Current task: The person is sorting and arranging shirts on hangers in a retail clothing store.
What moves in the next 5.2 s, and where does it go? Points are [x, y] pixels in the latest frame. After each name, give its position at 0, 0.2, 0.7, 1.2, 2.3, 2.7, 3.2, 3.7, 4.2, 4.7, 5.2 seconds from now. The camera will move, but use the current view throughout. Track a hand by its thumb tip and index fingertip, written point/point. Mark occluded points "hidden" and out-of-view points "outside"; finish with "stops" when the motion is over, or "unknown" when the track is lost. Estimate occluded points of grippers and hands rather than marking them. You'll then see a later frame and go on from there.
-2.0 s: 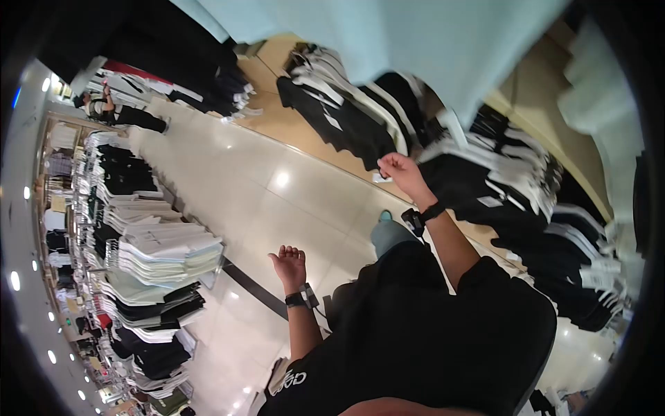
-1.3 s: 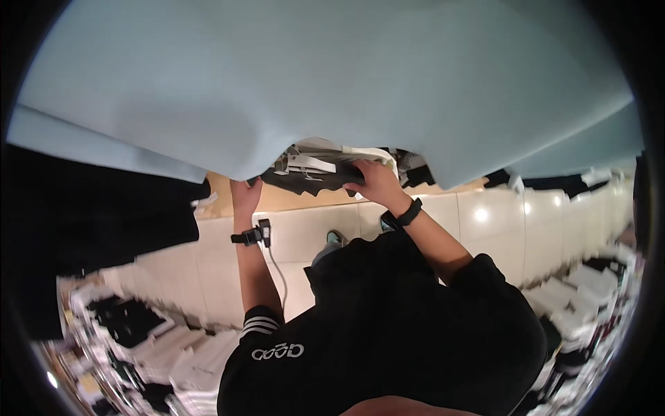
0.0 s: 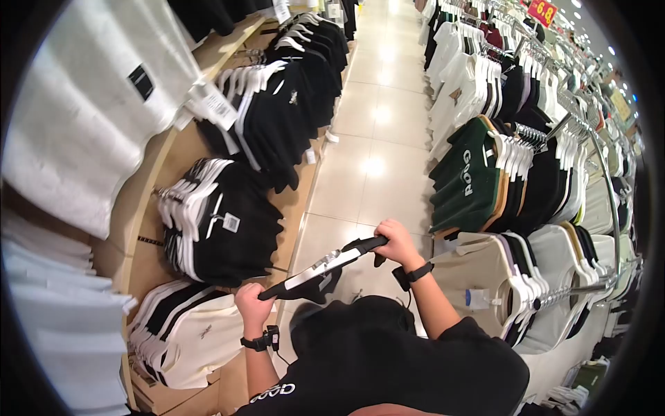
black T-shirt on white hanger: [323, 272] [347, 245] [368, 146] [378, 90] [332, 52] [315, 59] [317, 59] [313, 59] [313, 59] hidden hidden
left hand: [275, 293]/[262, 296] [299, 255]/[283, 256] [333, 132]/[321, 132] [350, 78]/[340, 78] [306, 57]/[300, 54] [297, 49]/[291, 52] [321, 37]/[316, 45] [324, 60]/[322, 63] [342, 136]/[338, 139] [338, 117]/[325, 131] [211, 178]/[186, 196]
right hand: [372, 244]/[381, 239] [401, 224]/[409, 223] [420, 146]/[423, 142] [418, 95]/[421, 93] [350, 37]/[354, 36] [319, 41]/[325, 42] [315, 46]/[319, 46] [331, 49]/[330, 49] [317, 91]/[313, 92] [285, 144]/[281, 147] [215, 179]/[208, 181]

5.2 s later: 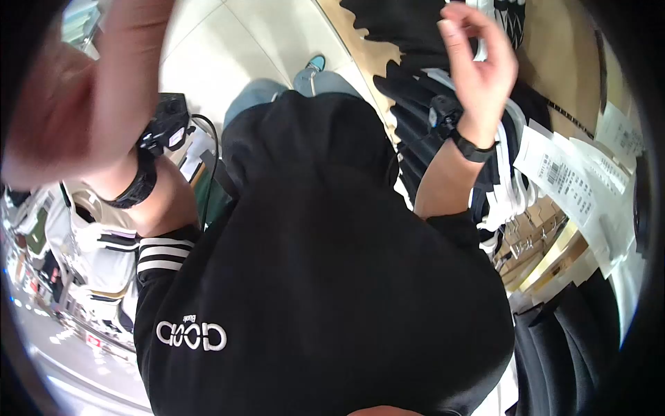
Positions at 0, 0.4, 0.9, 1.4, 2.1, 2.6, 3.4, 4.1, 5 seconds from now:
black T-shirt with neck tag on white hanger: [400, 26] [400, 26] [400, 26] [400, 26] outside [408, 35] [384, 40] [353, 112] [375, 244]

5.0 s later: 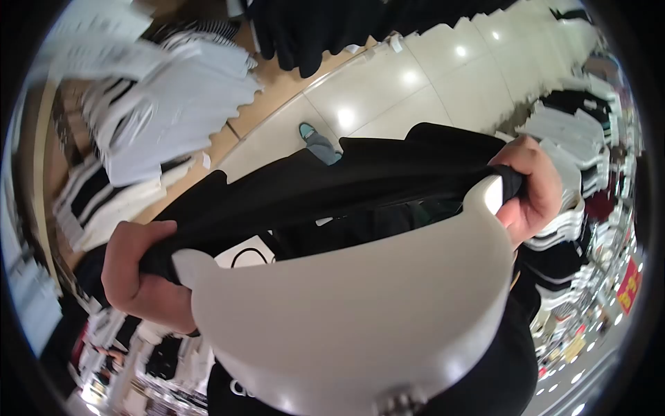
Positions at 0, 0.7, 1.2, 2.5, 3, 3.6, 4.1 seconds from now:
black T-shirt with neck tag on white hanger: [332, 187] [445, 65] [514, 31] [401, 17] [386, 2] outside outside
left hand: [190, 245]/[156, 220] [238, 84]/[169, 44] [470, 2]/outside [356, 1]/outside [350, 2]/[321, 2] outside outside
right hand: [464, 244]/[495, 163] [567, 117]/[569, 75] [607, 71]/[587, 42] [455, 7]/[467, 9] outside outside outside

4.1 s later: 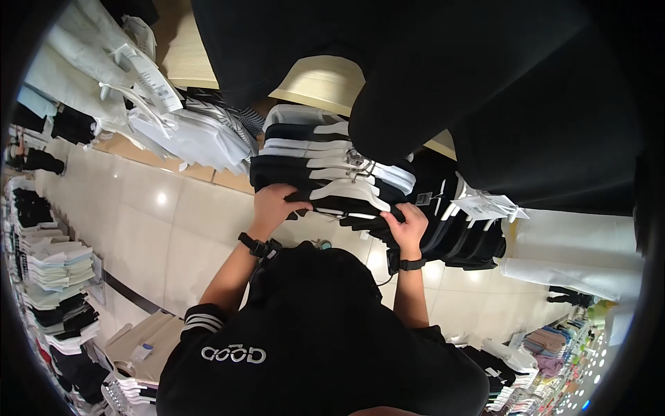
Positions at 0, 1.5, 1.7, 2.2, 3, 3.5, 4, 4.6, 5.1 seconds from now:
black T-shirt with neck tag on white hanger: [345, 210] [374, 218] [356, 213] [298, 201] stops
white T-shirt on white hanger: [192, 144] [192, 144] [192, 144] [192, 144] [192, 144] [192, 144] [192, 144] [190, 142] [179, 158]
left hand: [310, 207]/[294, 195] [345, 205]/[336, 196] [325, 201]/[311, 186] [275, 216]/[268, 212] [157, 257]/[154, 259] [137, 225]/[135, 225] [116, 157]/[115, 154] [135, 124]/[133, 118] [122, 143]/[119, 137]
right hand: [379, 212]/[397, 209] [409, 216]/[429, 211] [391, 213]/[408, 207] [355, 212]/[362, 208] [172, 235]/[166, 214] [167, 180]/[171, 160] [179, 144]/[185, 124] [140, 165]/[148, 155] [140, 183]/[150, 168]

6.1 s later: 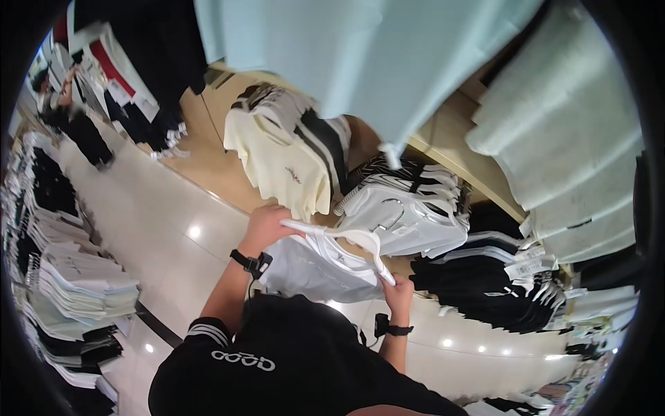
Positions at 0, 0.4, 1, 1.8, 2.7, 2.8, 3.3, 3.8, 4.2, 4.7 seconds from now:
white T-shirt on white hanger: [327, 265] [282, 210] [280, 169] [237, 168] stops
white T-shirt on white hanger: [405, 224] [405, 224] [405, 224] [405, 224] [405, 224] [405, 224] [385, 228] [362, 231] [326, 272] [253, 274]
left hand: [301, 236]/[286, 223] [244, 176]/[232, 169] [240, 140]/[235, 133] [268, 275]/[267, 270] [371, 200]/[369, 181] [379, 199]/[375, 182] [374, 211]/[352, 205] [344, 227]/[328, 229] [275, 286]/[257, 295] [190, 275]/[176, 283]
right hand: [379, 274]/[388, 282] [319, 193]/[334, 199] [306, 173]/[325, 160] [272, 361]/[278, 365] [384, 343]/[388, 340] [401, 331]/[403, 328] [436, 221]/[449, 210] [410, 209]/[417, 209] [377, 229]/[385, 226] [281, 233]/[282, 226]

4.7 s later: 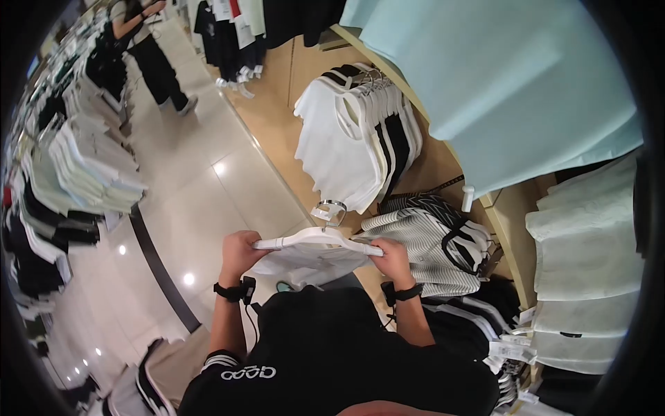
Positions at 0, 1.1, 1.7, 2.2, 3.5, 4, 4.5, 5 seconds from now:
black T-shirt with neck tag on white hanger: [449, 354] [449, 354] [449, 354] [449, 354] [449, 354] [451, 352] [434, 353] [397, 334]
white T-shirt on white hanger: [314, 260] [320, 148] stops
left hand: [274, 247]/[256, 247] [314, 103]/[314, 87] [308, 212]/[308, 208] [332, 340]/[333, 333] [475, 356]/[487, 351] [477, 360]/[482, 355] [434, 371]/[441, 366] [383, 361]/[380, 352]
right hand: [368, 251]/[371, 247] [355, 193]/[378, 195] [292, 310]/[305, 317] [285, 390]/[289, 390] [468, 392]/[471, 392] [485, 380]/[491, 378] [471, 380]/[475, 381] [446, 357]/[453, 358]

